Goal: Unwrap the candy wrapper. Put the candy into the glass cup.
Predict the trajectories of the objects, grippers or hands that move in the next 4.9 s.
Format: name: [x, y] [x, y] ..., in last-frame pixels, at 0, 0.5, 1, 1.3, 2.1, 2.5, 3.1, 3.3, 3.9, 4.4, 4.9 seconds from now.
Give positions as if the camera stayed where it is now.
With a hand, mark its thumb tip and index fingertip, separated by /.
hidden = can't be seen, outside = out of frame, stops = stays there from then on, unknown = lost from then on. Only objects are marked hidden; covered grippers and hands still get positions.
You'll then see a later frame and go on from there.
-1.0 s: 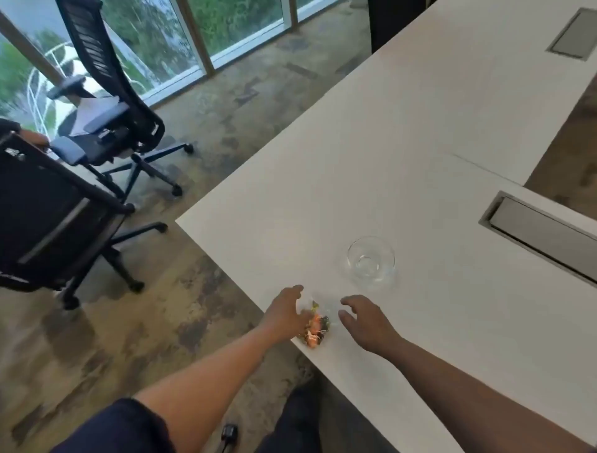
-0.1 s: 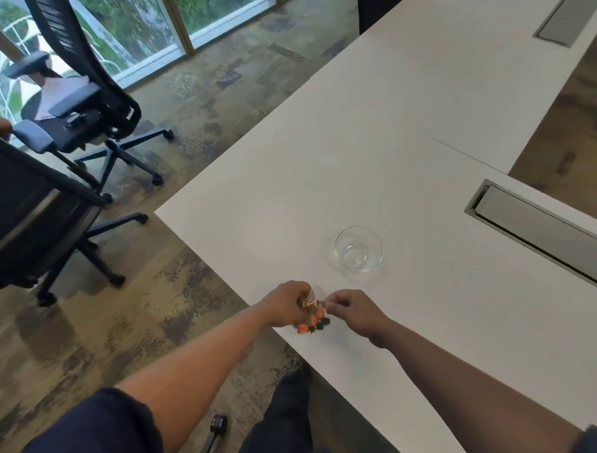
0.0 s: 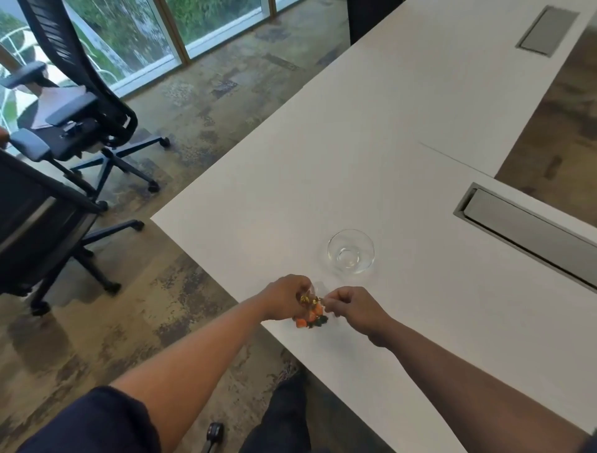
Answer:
clear plastic wrapper bag: [313, 306] [356, 298] [374, 303] [391, 313] [386, 305] [391, 292] [389, 300] [389, 293] [425, 282] [402, 261] [384, 253]
gold and orange candies: [312, 314] [355, 301] [372, 305] [391, 318] [386, 308] [390, 297] [388, 306] [389, 291] [425, 281] [415, 267] [392, 254]
left hand: [306, 316]/[308, 304] [366, 284]/[364, 274] [390, 289]/[388, 278] [393, 301]/[396, 286] [387, 282]/[395, 286] [387, 280]/[398, 283] [385, 280]/[389, 277] [369, 274]/[377, 272] [417, 262]/[422, 263] [371, 237]/[383, 230] [330, 254]/[334, 244]
right hand: [326, 302]/[323, 307] [365, 280]/[369, 286] [387, 288]/[388, 290] [394, 289]/[399, 295] [395, 276]/[392, 297] [400, 274]/[395, 290] [401, 283]/[400, 297] [408, 294]/[414, 307] [435, 262]/[395, 267] [426, 251]/[414, 254] [403, 243]/[397, 245]

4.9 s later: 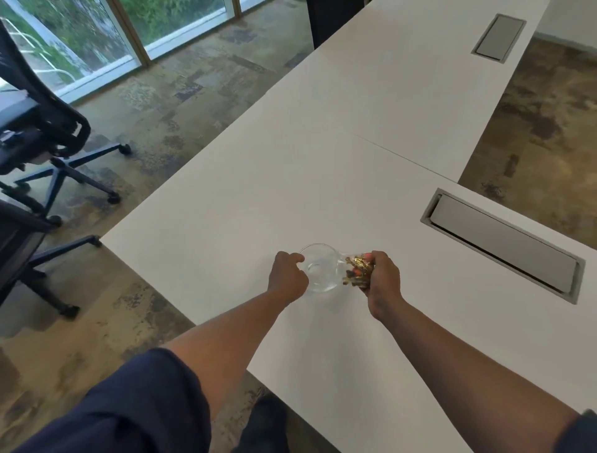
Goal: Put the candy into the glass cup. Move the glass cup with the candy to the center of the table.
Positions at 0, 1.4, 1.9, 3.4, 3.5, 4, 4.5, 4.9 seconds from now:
clear plastic wrapper bag: [351, 270] [328, 274] [307, 324] [298, 332] stops
gold and orange candies: [359, 271] [319, 274] [319, 274] [316, 267] [317, 266] [370, 265] [551, 340] [541, 377]
clear glass cup: [320, 267] [320, 267] [320, 267] [315, 263] [316, 263] [377, 263] [584, 351] [569, 386]
left hand: [297, 272]/[301, 260] [326, 265]/[318, 271] [288, 314]/[292, 316] [295, 249]/[308, 240] [295, 250]/[308, 241] [336, 235]/[355, 223] [485, 271]/[520, 275] [491, 316]/[519, 320]
right hand: [369, 258]/[364, 261] [361, 250]/[349, 260] [316, 328]/[322, 321] [343, 249]/[329, 241] [344, 249]/[329, 241] [393, 240]/[378, 228] [562, 305]/[543, 285] [555, 355]/[537, 334]

